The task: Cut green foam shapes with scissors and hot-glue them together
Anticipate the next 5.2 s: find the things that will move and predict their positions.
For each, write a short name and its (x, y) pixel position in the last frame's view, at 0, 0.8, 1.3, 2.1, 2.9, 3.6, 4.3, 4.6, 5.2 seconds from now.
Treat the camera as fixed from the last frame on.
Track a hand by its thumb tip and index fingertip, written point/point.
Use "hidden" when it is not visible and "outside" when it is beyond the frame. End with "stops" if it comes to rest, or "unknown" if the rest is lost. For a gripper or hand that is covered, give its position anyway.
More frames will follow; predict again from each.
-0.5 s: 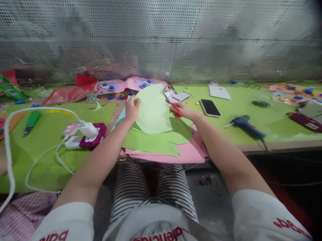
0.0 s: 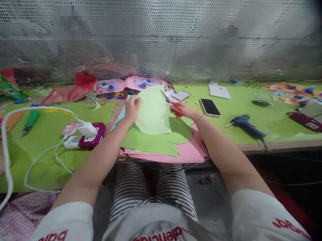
pale green rounded sheet: (152, 111) (153, 115) (152, 117) (152, 121) (151, 124) stops
left hand: (141, 99)/(141, 97) (142, 100)/(143, 100) (144, 101)/(144, 98) (146, 105)/(145, 100) (148, 107)/(147, 102) unknown
right hand: (168, 104)/(172, 112) (167, 105)/(174, 113) (168, 106)/(174, 113) (169, 111)/(176, 114) (171, 114)/(177, 117) (171, 103)/(176, 109) (172, 112)/(180, 111) stops

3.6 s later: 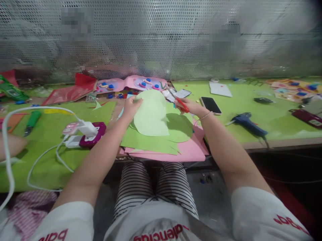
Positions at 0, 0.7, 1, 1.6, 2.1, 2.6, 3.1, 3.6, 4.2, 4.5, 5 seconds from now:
pale green rounded sheet: (152, 123) (152, 123) (152, 124) (152, 124) (152, 124) (152, 123) (152, 116) (152, 122) (151, 123) (151, 125) (151, 125)
red-handled scissors: (177, 100) (175, 104) (175, 104) (176, 105) (176, 105) (176, 105) (176, 101) (174, 104) stops
right hand: (171, 102)/(176, 107) (172, 111)/(180, 110) (172, 111)/(180, 110) (173, 110)/(179, 109) (172, 111)/(178, 110) (172, 109)/(180, 110) (171, 105)/(179, 107) (172, 109)/(174, 107) stops

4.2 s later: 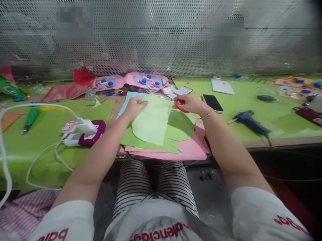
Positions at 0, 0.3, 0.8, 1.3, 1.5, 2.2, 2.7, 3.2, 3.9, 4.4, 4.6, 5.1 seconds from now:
pale green rounded sheet: (152, 120) (151, 123) (152, 123) (152, 121) (152, 110) (152, 104) (152, 102) (152, 101) (152, 104) stops
red-handled scissors: (175, 102) (174, 103) (174, 103) (177, 98) (181, 95) (172, 101) stops
left hand: (149, 104)/(147, 105) (150, 104)/(147, 106) (150, 105)/(149, 106) (149, 104)/(148, 105) (142, 98)/(142, 97) (139, 96)/(137, 93) (138, 95)/(136, 93) (138, 94)/(137, 92) (140, 95)/(139, 93) stops
right hand: (173, 107)/(178, 106) (173, 107)/(177, 107) (173, 108)/(177, 108) (172, 103)/(181, 106) (176, 96)/(185, 103) (166, 102)/(172, 108) (165, 101)/(169, 108) (165, 101)/(166, 107) (166, 99)/(172, 109) stops

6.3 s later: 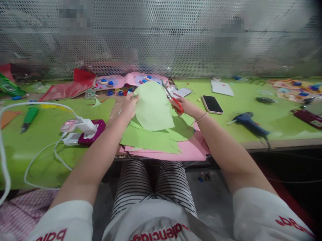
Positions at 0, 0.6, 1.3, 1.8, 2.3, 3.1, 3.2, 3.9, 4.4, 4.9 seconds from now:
pale green rounded sheet: (153, 107) (150, 93) (158, 116) (159, 121) (155, 111) (149, 93) (149, 93) (150, 95) (153, 99) (155, 103)
red-handled scissors: (173, 99) (178, 95) (185, 89) (179, 92) (175, 96) (173, 97) (173, 97) (177, 93) stops
left hand: (140, 96)/(140, 94) (133, 95)/(132, 90) (137, 87)/(145, 95) (157, 114)/(155, 114) unknown
right hand: (167, 100)/(173, 108) (169, 104)/(176, 101) (175, 99)/(179, 96) (169, 101)/(175, 98) (169, 95)/(174, 104) (169, 96)/(172, 105) (169, 96)/(172, 105) (172, 94)/(177, 101) (175, 99)/(180, 102) (173, 99)/(180, 103)

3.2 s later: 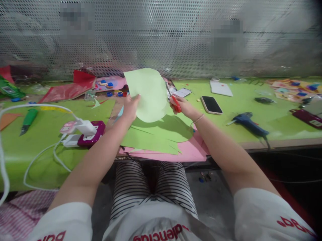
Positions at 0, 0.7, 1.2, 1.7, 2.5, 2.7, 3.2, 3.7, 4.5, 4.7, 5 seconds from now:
pale green rounded sheet: (148, 94) (150, 96) (153, 100) (154, 103) (156, 112) stops
red-handled scissors: (173, 98) (176, 94) (177, 96) (177, 97) (180, 99) stops
left hand: (141, 94)/(137, 95) (142, 95)/(140, 94) (149, 97)/(145, 97) (149, 100)/(147, 100) (152, 107)/(151, 106) stops
right hand: (168, 97)/(172, 106) (171, 95)/(176, 102) (174, 99)/(179, 103) (172, 100)/(180, 104) (179, 103)/(182, 103) (178, 103)/(181, 104) (179, 104)/(184, 106) (180, 103)/(186, 106) (180, 103)/(186, 106) stops

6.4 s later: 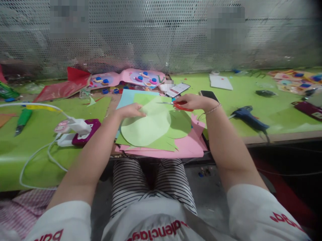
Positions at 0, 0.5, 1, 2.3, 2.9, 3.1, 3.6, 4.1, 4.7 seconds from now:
pale green rounded sheet: (147, 124) (148, 121) (151, 119) (150, 122) (149, 125) (149, 126) (148, 129) (148, 131) (147, 133)
red-handled scissors: (175, 104) (175, 104) (176, 102) (175, 104) (175, 107) (175, 108) (174, 109) (173, 112) (171, 114)
left hand: (147, 117)/(143, 115) (148, 113)/(146, 114) (149, 108)/(148, 112) (150, 113)/(146, 115) (151, 117)/(147, 118) (150, 118)/(147, 119) (151, 119)/(147, 120) (151, 122)/(148, 123) (151, 123)/(147, 123)
right hand: (174, 110)/(176, 110) (173, 107)/(177, 110) (173, 105)/(176, 108) (173, 108)/(177, 111) (173, 111)/(177, 113) (173, 111)/(177, 113) (173, 114)/(175, 115) (172, 116)/(177, 117) (170, 117)/(175, 119)

